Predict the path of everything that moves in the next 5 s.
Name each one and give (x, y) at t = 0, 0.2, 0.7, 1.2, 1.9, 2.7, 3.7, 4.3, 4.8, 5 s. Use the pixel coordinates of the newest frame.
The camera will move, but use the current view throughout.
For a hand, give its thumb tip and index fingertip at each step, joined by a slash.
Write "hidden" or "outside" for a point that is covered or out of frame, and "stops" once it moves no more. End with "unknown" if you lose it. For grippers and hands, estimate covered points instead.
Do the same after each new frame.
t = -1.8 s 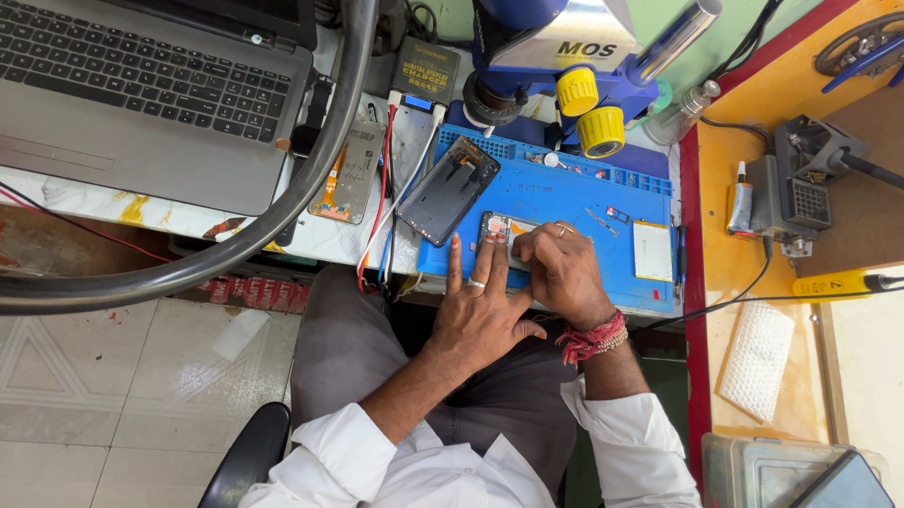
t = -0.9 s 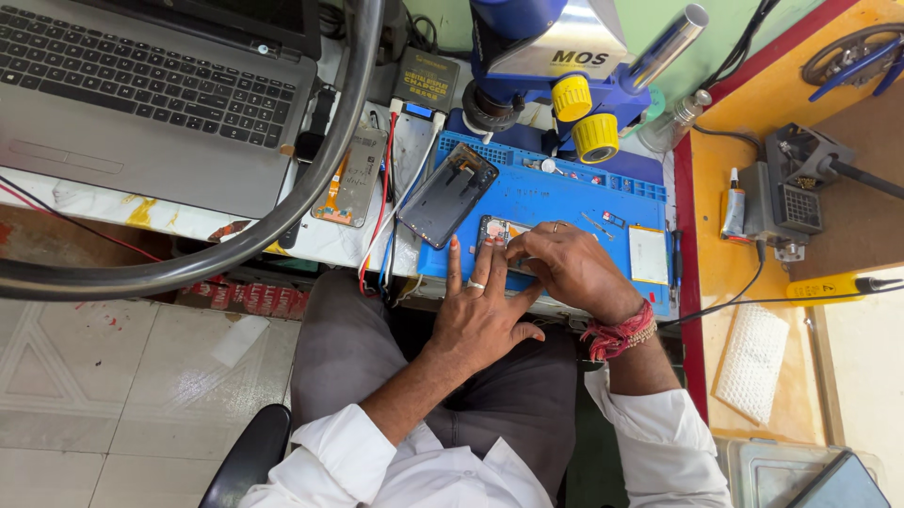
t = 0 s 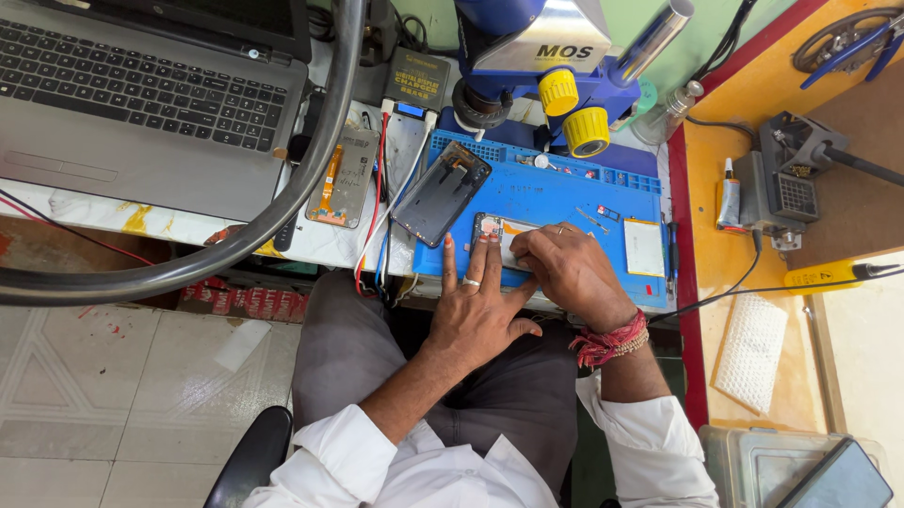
right hand: (521, 259)/(520, 252) (535, 265)/(539, 259) (579, 306)/(568, 294) (555, 266)/(542, 253) (557, 265)/(547, 259) (550, 267)/(543, 262) (544, 264)/(542, 259) (539, 263)/(531, 251) (555, 286)/(554, 275) (556, 326)/(561, 319)

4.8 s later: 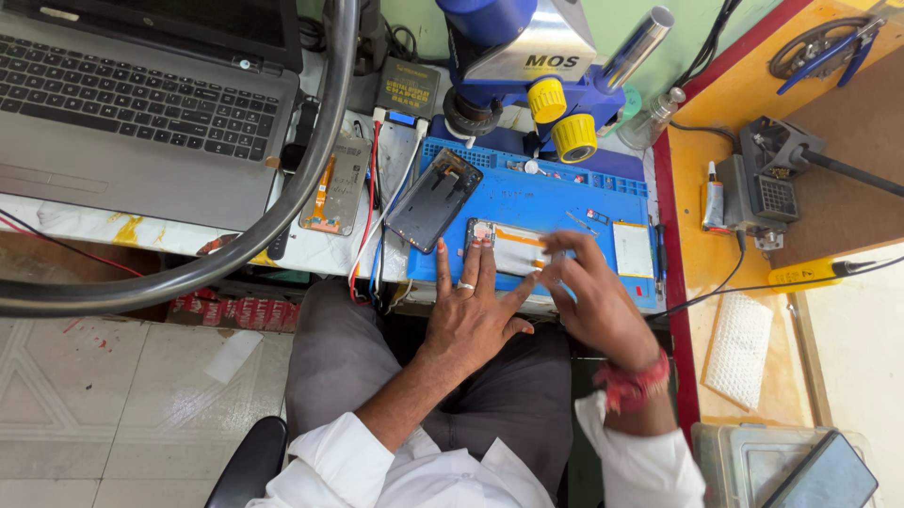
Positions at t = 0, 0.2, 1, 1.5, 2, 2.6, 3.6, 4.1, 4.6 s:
left hand: (536, 327)/(539, 271) (535, 326)/(537, 271) (525, 310)/(529, 269) (526, 324)/(530, 264) (525, 326)/(507, 259) (535, 303)/(513, 259) (550, 269)/(548, 261) stops
right hand: (548, 287)/(547, 276) (550, 327)/(555, 320) (559, 247)/(559, 247) (546, 288)/(552, 279) (550, 238)/(552, 232) (562, 257)/(562, 252) (554, 260)/(571, 243) (552, 267)/(562, 251) (550, 265)/(561, 251)

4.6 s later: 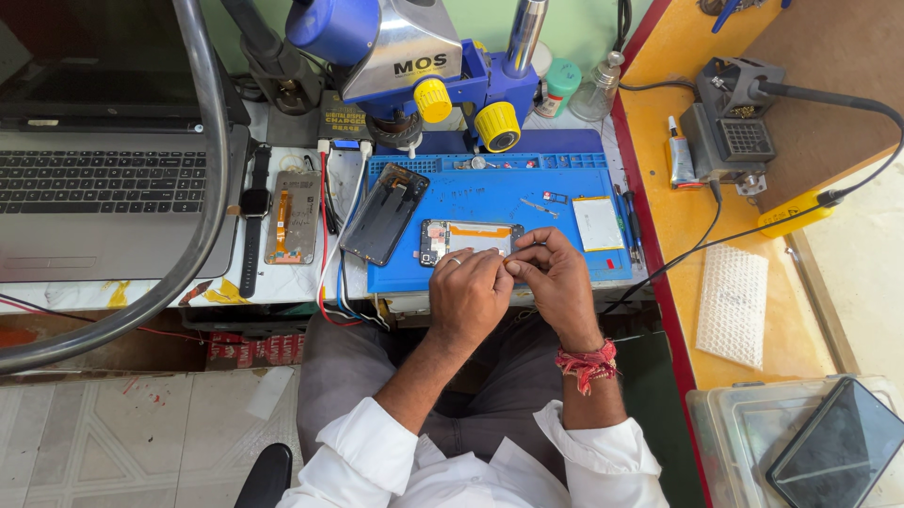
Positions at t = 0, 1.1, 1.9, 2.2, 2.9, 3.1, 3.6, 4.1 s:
left hand: (502, 262)/(500, 258) (505, 263)/(491, 254) (483, 355)/(490, 353) (481, 368)/(481, 362) (496, 257)/(487, 221) (487, 256)/(483, 223) (430, 279)/(436, 267) (427, 282)/(433, 269)
right hand: (510, 260)/(518, 245) (516, 259)/(524, 242) (524, 249)/(527, 244) (525, 246)/(528, 239) (529, 238)/(530, 227) (500, 251)/(514, 235) (474, 260)/(477, 252) (466, 267)/(456, 264)

